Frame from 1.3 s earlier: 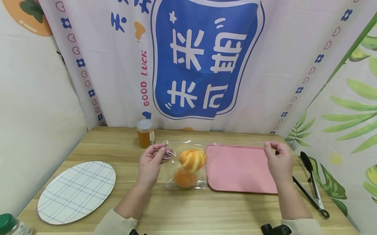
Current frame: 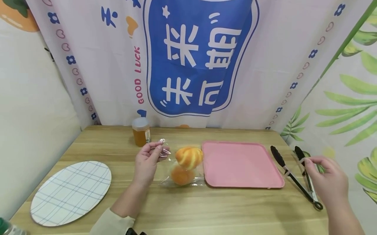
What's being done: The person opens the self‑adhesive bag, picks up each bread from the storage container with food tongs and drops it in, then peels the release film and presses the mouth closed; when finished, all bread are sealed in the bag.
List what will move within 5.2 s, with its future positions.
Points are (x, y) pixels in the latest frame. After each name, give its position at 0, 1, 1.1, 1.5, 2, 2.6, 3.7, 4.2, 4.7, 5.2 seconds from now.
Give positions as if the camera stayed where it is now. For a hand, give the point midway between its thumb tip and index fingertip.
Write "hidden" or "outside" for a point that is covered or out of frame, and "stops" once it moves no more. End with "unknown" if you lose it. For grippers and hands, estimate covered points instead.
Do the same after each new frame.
clear plastic bag with two breads: (184, 166) (184, 166) (184, 166) (184, 166) (184, 166) (185, 166) (185, 174) stops
left hand: (158, 145) (158, 145) (158, 145) (158, 145) (158, 145) (159, 144) (155, 152) (154, 153) (154, 157) (156, 157)
right hand: (300, 160) (233, 189) (230, 191) (221, 199) (218, 190) (205, 151) (204, 153) (206, 153) (209, 158) (210, 158)

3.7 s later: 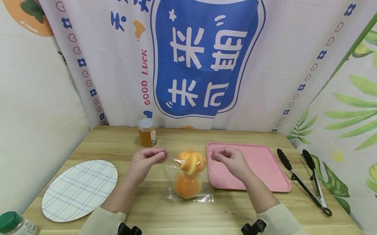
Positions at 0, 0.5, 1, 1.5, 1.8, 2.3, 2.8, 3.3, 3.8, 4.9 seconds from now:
clear plastic bag with two breads: (189, 175) (190, 176) (190, 177) (190, 177) (191, 177) (192, 178) (193, 178) (193, 178) (193, 179) (182, 171)
left hand: (160, 152) (159, 154) (159, 157) (161, 158) (164, 159) (163, 158) (169, 158) (174, 160) (173, 161) (163, 147)
right hand: (209, 155) (210, 154) (213, 160) (214, 160) (212, 158) (211, 156) (210, 155) (190, 152) (188, 165) (197, 149)

